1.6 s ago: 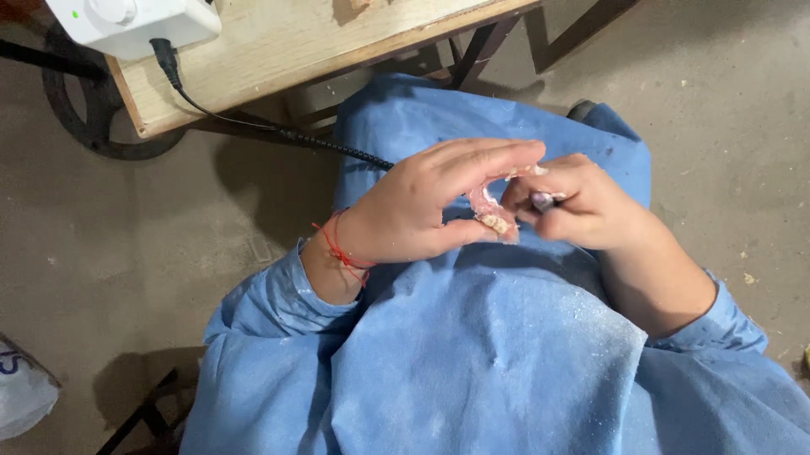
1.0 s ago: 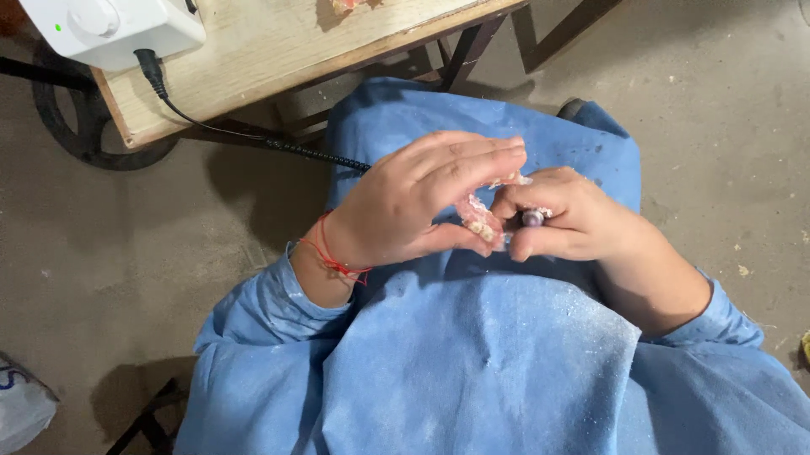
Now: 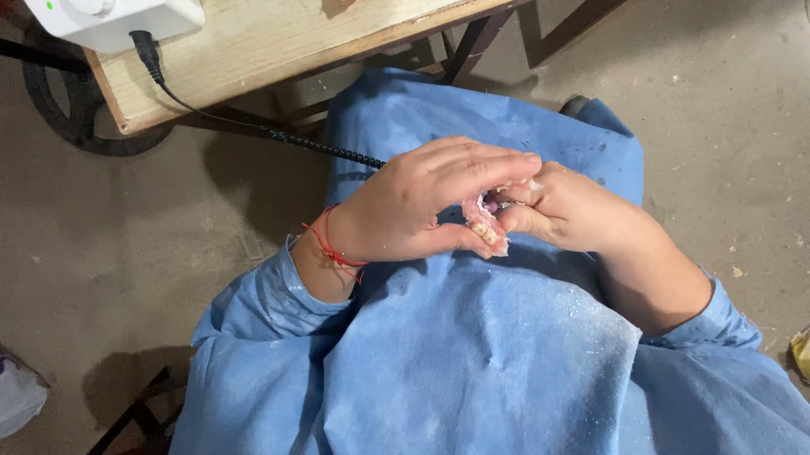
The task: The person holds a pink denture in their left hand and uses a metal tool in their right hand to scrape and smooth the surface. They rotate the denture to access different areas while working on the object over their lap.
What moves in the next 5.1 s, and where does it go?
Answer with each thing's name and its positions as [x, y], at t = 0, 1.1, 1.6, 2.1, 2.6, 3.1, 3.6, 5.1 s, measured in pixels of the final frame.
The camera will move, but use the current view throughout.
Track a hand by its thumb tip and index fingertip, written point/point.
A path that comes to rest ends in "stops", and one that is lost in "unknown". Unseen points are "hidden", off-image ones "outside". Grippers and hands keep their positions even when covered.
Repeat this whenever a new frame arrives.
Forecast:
left hand: [506, 247]/[525, 171] [503, 252]/[534, 170] [496, 252]/[528, 173] [494, 249]/[525, 175] [499, 248]/[527, 177] [497, 258]/[531, 185] [501, 262]/[540, 187] [510, 251]/[539, 182]
right hand: [507, 223]/[494, 231] [504, 221]/[504, 246] [502, 228]/[488, 228] [501, 228]/[495, 219] [498, 232]/[520, 216] [502, 235]/[499, 229] [509, 235]/[509, 214] [512, 225]/[498, 239]

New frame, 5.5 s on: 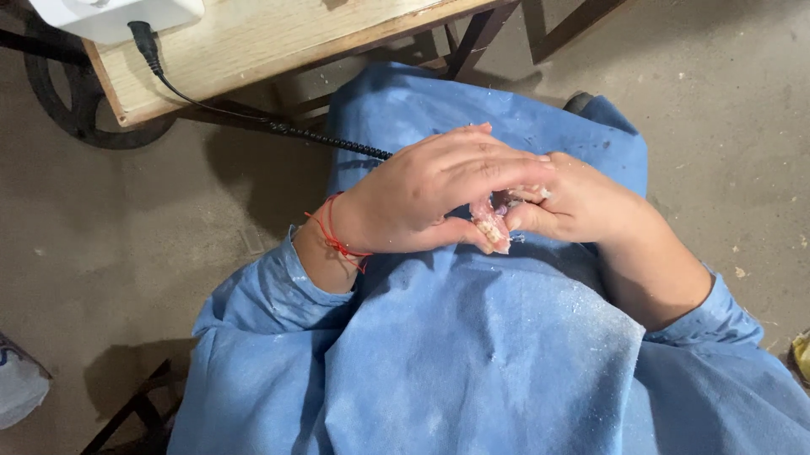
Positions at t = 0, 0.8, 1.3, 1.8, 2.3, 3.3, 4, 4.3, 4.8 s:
pink denture: [486, 215] [487, 206] [482, 210] [488, 174] [490, 166] [491, 166] [488, 166] [488, 176] [482, 190]
corded metal rotary tool with purple bur: [515, 202] [515, 189] [509, 201] [528, 182] [528, 162] [526, 161] [523, 168] [519, 167] [523, 186]
left hand: [510, 246]/[543, 175] [513, 231]/[543, 158] [505, 239]/[537, 166] [523, 221]/[529, 122] [529, 212]/[521, 110] [536, 208]/[524, 108] [532, 207]/[520, 106] [526, 213]/[527, 119] [512, 222]/[526, 138]
right hand: [512, 223]/[491, 215] [505, 208]/[503, 221] [507, 221]/[491, 228] [507, 196]/[522, 175] [514, 169]/[533, 161] [512, 168]/[511, 155] [511, 166]/[527, 174] [503, 170]/[518, 157] [495, 197]/[519, 171]

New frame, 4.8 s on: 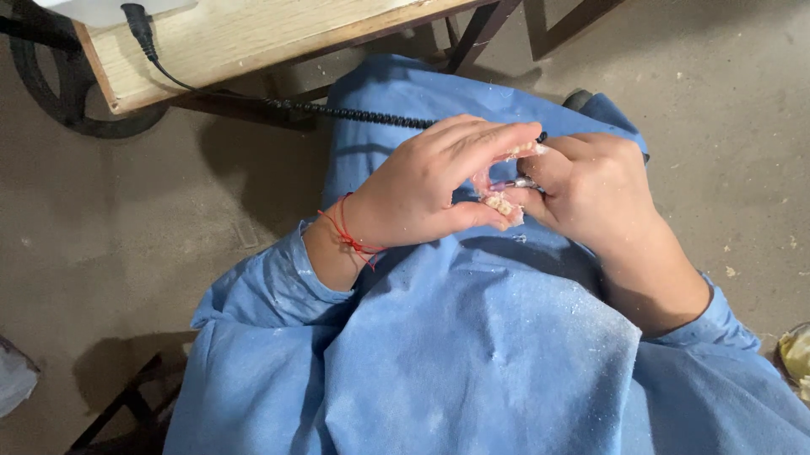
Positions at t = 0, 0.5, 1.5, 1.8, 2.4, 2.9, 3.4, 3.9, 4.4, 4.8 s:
pink denture: [485, 186] [487, 178] [492, 207] [488, 206] [483, 205] [487, 211] [481, 205] stops
corded metal rotary tool with purple bur: [525, 183] [520, 167] [520, 193] [518, 194] [516, 198] [514, 195] [515, 201] [508, 199] [516, 195] [524, 212]
left hand: [514, 220]/[531, 134] [516, 215]/[531, 123] [513, 233]/[543, 164] [507, 228]/[538, 164] [502, 226]/[532, 159] [503, 236]/[541, 167] [500, 230]/[533, 159] stops
right hand: [498, 193]/[521, 168] [496, 185]/[515, 151] [512, 225]/[504, 222] [502, 222]/[500, 215] [505, 218]/[519, 212] [502, 225]/[495, 220] [499, 222]/[517, 207] [492, 224]/[506, 205] [499, 246]/[504, 189] [495, 244]/[534, 206]

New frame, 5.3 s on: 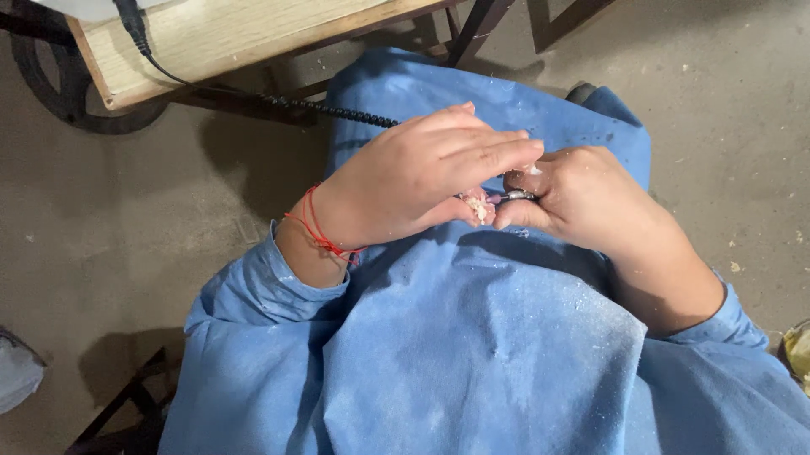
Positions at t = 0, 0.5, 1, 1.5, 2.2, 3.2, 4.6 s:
left hand: [486, 223]/[533, 150] [481, 210]/[523, 148] [476, 195]/[522, 143] [478, 189]/[522, 144] [486, 216]/[532, 154] [497, 210]/[531, 155] [494, 179]/[527, 139]
right hand: [493, 224]/[524, 201] [490, 216]/[532, 204] [488, 208]/[520, 193] [489, 212]/[531, 191] [493, 219]/[533, 184] [509, 225]/[516, 181] [508, 215]/[528, 204]

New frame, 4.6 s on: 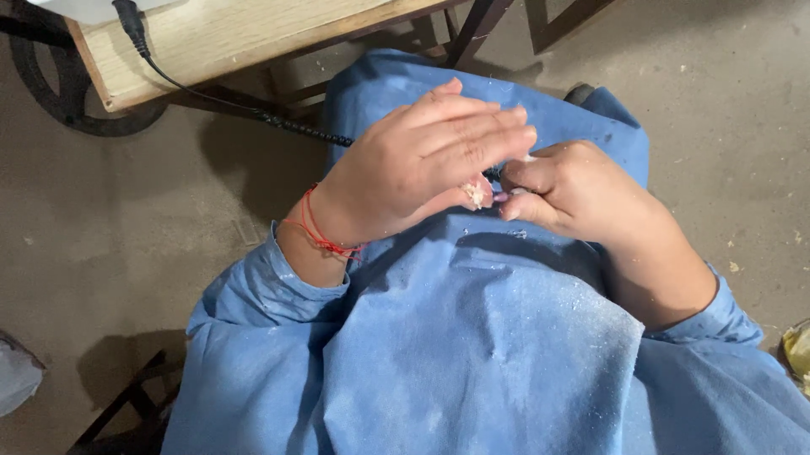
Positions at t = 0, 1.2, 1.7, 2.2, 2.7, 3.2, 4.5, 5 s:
pink denture: [477, 188] [474, 178] [479, 215] [473, 212] [474, 184] [464, 147] [532, 168] [508, 147]
corded metal rotary tool with purple bur: [519, 192] [520, 181] [513, 195] [511, 202] [537, 203] [546, 188] [600, 144] [573, 145]
left hand: [491, 179]/[523, 139] [483, 165]/[516, 121] [498, 232]/[535, 173] [488, 231]/[524, 170] [497, 197]/[518, 128] [484, 178]/[496, 93] [519, 196]/[539, 170] [496, 158]/[530, 121]
right hand: [505, 215]/[525, 203] [488, 200]/[526, 182] [496, 225]/[500, 202] [487, 228]/[513, 202] [507, 231]/[515, 197] [496, 168]/[495, 166] [546, 142]/[545, 175] [546, 149]/[551, 163]

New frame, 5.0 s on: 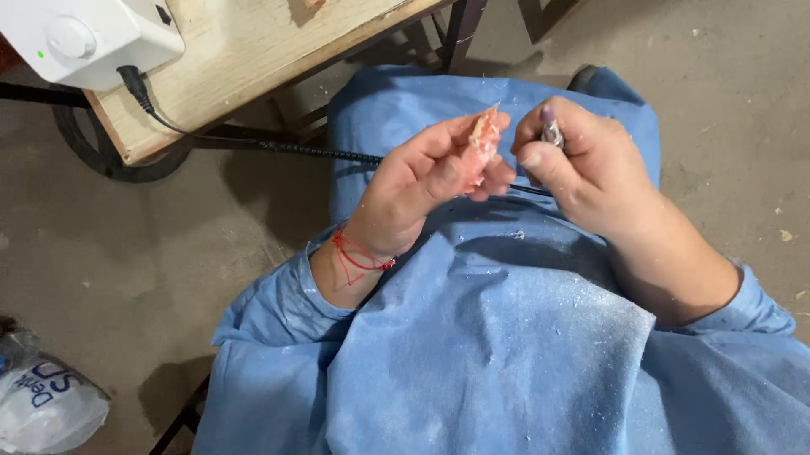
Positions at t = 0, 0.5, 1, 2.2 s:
pink denture: [478, 149] [472, 153] [486, 151] [502, 204]
corded metal rotary tool with purple bur: [552, 136] [547, 149] [537, 175] [533, 204]
left hand: [461, 163]/[502, 119] [439, 177]/[499, 122] [486, 175]/[486, 137] [491, 197]/[497, 176]
right hand: [524, 144]/[534, 156] [522, 152]/[535, 170] [513, 185]/[529, 189] [523, 212]/[521, 204]

